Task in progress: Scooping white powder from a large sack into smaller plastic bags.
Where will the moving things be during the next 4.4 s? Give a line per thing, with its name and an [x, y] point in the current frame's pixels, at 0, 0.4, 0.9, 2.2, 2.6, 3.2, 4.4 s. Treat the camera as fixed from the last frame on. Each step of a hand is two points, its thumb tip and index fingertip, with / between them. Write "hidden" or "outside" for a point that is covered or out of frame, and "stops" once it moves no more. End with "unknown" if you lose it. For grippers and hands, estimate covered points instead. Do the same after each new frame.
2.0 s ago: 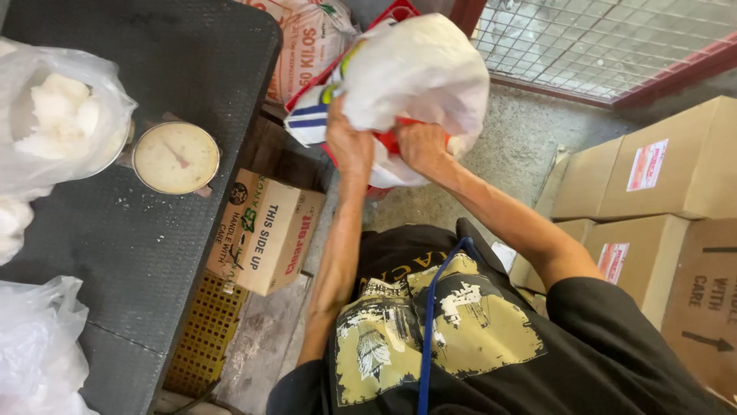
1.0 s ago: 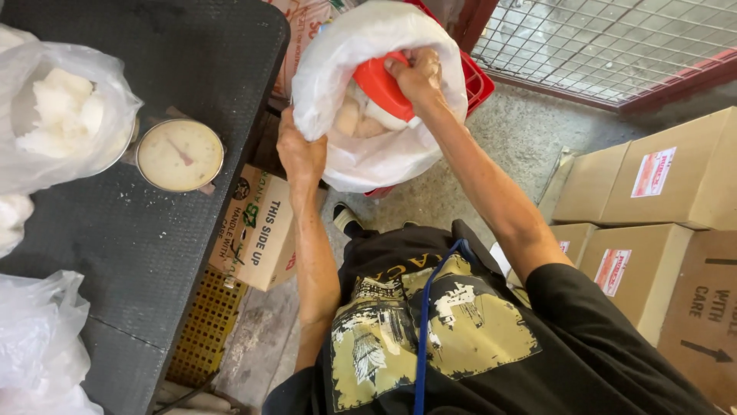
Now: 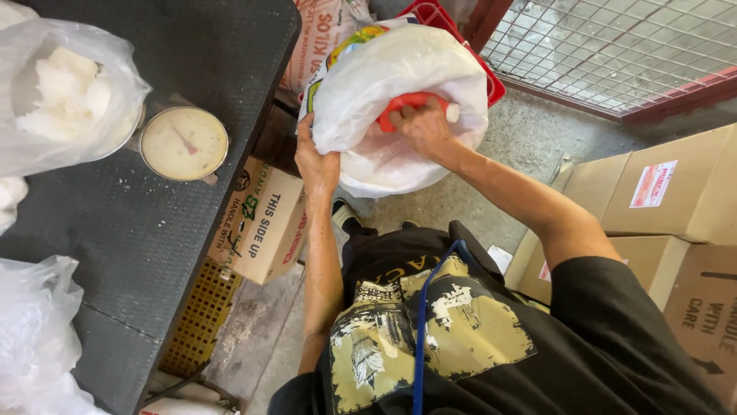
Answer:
red plastic scoop: [410, 106] [418, 120] [416, 130] [405, 126] [400, 115] [396, 93] [395, 119]
large white sack with rolled rim: [396, 108] [400, 109] [401, 114] [400, 112] [390, 103] stops
left hand: [336, 141]/[313, 111] [343, 138]/[317, 113] [342, 151]/[321, 116] [339, 135]/[322, 113] [318, 116]/[301, 101] [311, 108]/[297, 88] [315, 114]/[301, 100]
right hand: [408, 121]/[401, 115] [420, 139]/[418, 133] [420, 149]/[418, 144] [411, 138]/[409, 130] [404, 133]/[406, 117] [378, 138]/[391, 115] [405, 134]/[397, 131]

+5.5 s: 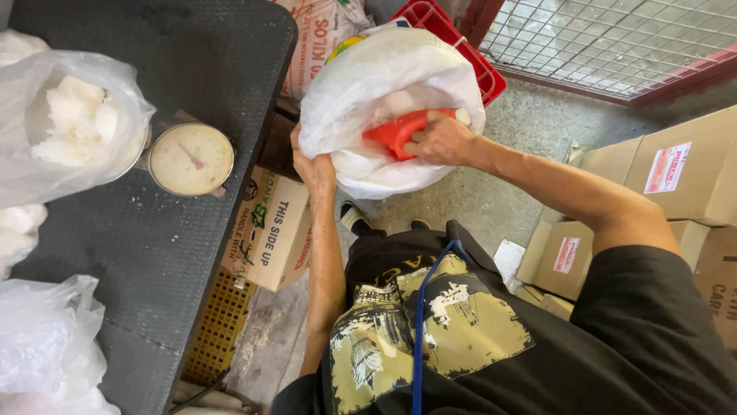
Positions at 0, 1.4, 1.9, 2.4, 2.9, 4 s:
red plastic scoop: [402, 131] [407, 143] [400, 142] [411, 138] [421, 137] [42, 112]
large white sack with rolled rim: [391, 111] [405, 118] [387, 118] [379, 110] [370, 116] [356, 135]
left hand: [321, 131]/[306, 119] [364, 143]/[340, 122] [323, 130]/[302, 119] [316, 131]/[298, 125] [329, 144]/[301, 125] outside
right hand: [420, 152]/[412, 147] [417, 151]/[416, 139] [422, 159]/[435, 151] [436, 153]/[445, 150] [448, 146]/[454, 143] [67, 108]/[56, 83]

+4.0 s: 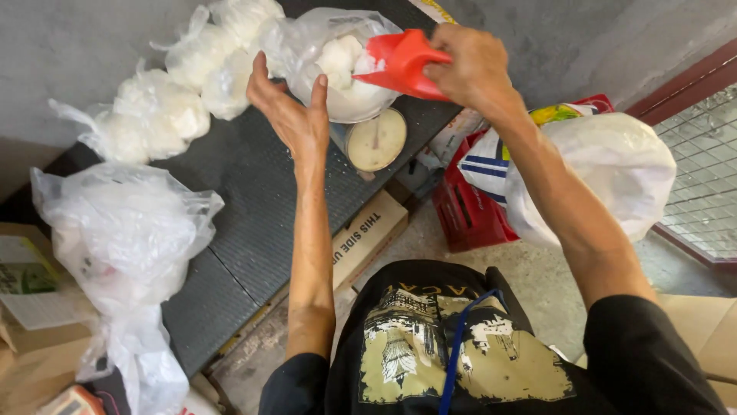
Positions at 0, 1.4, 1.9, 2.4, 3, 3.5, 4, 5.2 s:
red plastic scoop: [405, 65] [427, 37] [711, 231] [629, 247] [597, 225] [600, 207] [595, 210] [560, 210]
large white sack with rolled rim: [579, 175] [579, 175] [579, 175] [579, 175] [579, 197] [580, 202] [584, 205] [580, 196]
left hand: [313, 73]/[252, 54] [302, 66]/[261, 37] [399, 162]/[387, 145] [542, 217]/[508, 177] [552, 217]/[502, 180] [541, 217]/[509, 178] [529, 218]/[506, 178] [523, 185]/[499, 161]
right hand: [425, 68]/[437, 48] [465, 72]/[479, 62] outside [645, 279]/[667, 273] [612, 246]/[606, 230] [591, 227]/[588, 219] [590, 233]/[586, 220] [570, 239]/[580, 219]

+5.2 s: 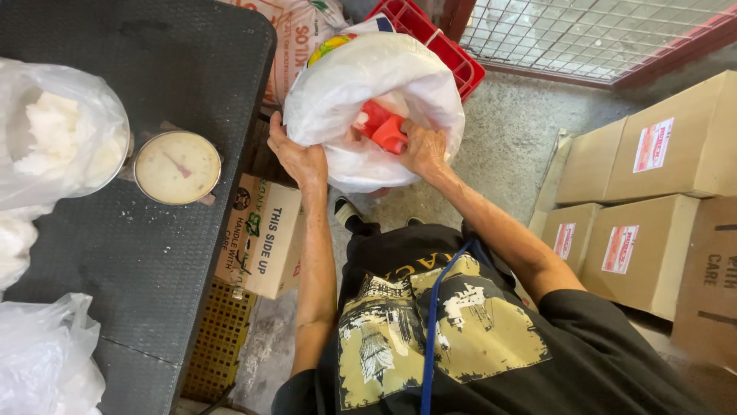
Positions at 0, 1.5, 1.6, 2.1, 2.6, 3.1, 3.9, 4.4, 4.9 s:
red plastic scoop: [382, 126] [380, 121] [385, 123] [406, 139] [346, 115] [112, 115] outside outside outside
large white sack with rolled rim: [374, 110] [375, 108] [375, 106] [368, 108] [369, 121] [342, 136] stops
open clear plastic bag of white powder: [53, 135] [53, 135] [53, 135] [53, 135] [53, 135] [53, 135] outside outside outside
left hand: [312, 126]/[277, 113] [314, 123]/[281, 112] [311, 128]/[282, 113] [310, 135]/[282, 121] [326, 150]/[285, 131] [143, 191]/[100, 183] outside outside outside
right hand: [403, 148]/[404, 126] [398, 141]/[401, 125] [409, 145]/[410, 131] [436, 162]/[444, 148] [384, 142]/[387, 130] [171, 123]/[170, 101] outside [16, 149]/[29, 155] outside

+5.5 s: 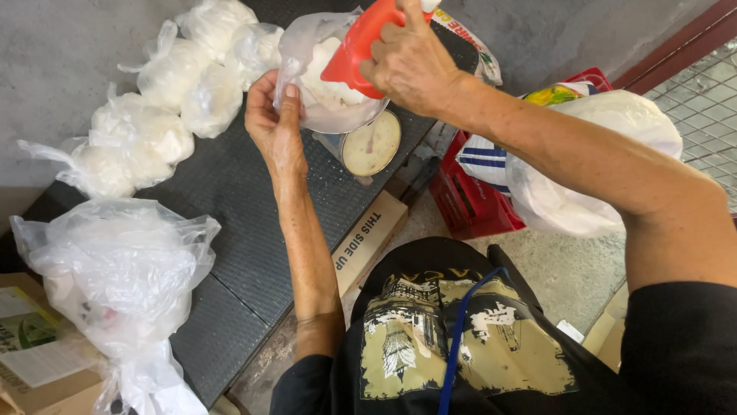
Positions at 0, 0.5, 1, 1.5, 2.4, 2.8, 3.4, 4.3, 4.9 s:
red plastic scoop: [364, 48] [341, 57] [341, 45] [372, 52] [446, 34] outside [568, 189] [541, 171] [539, 151]
large white sack with rolled rim: [582, 159] [582, 159] [582, 159] [582, 159] [582, 159] [582, 159] [548, 151] [539, 150] [545, 153]
open clear plastic bag of white powder: [329, 73] [328, 71] [331, 81] [331, 78] [375, 73] [399, 91] stops
left hand: [291, 86]/[285, 75] [293, 84]/[286, 70] [292, 83]/[279, 66] [306, 79]/[293, 63] [315, 104]/[280, 80] [278, 152]/[238, 150] [518, 175]/[466, 136] [480, 170]/[445, 133] [484, 172]/[445, 136]
right hand: [376, 63]/[391, 70] [361, 56]/[358, 62] [368, 59]/[367, 50] [407, 65]/[408, 74] [490, 80]/[503, 72] outside [579, 224]/[601, 196] [563, 192]/[556, 175] [534, 170]/[529, 158]

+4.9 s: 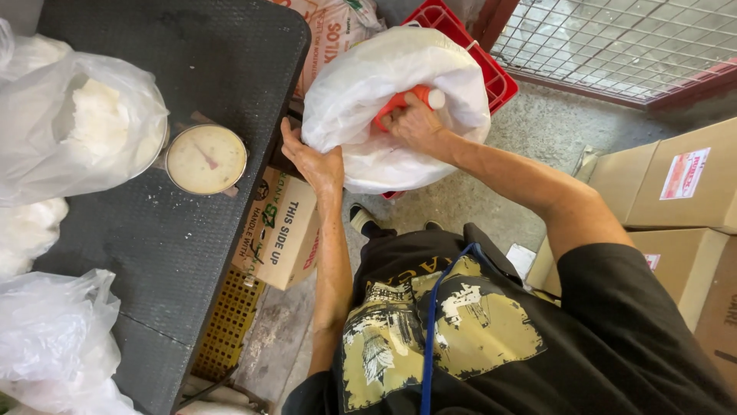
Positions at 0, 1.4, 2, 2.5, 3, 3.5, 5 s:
red plastic scoop: [400, 106] [405, 122] [409, 113] [399, 121] [400, 119] [426, 133] [392, 109]
large white sack with rolled rim: [395, 110] [395, 109] [398, 112] [399, 111] [400, 115] [395, 115] [383, 123]
left hand: [337, 146]/[282, 120] [335, 139]/[284, 128] [339, 144]/[290, 128] [340, 146]/[295, 125] [341, 149]/[294, 130] [349, 153]/[294, 126] [275, 141]/[221, 126]
right hand: [401, 126]/[393, 115] [422, 134]/[423, 110] [418, 138]/[418, 116] [405, 129]/[405, 108] [411, 130]/[412, 112] [447, 164]/[457, 152] [425, 146]/[434, 132]

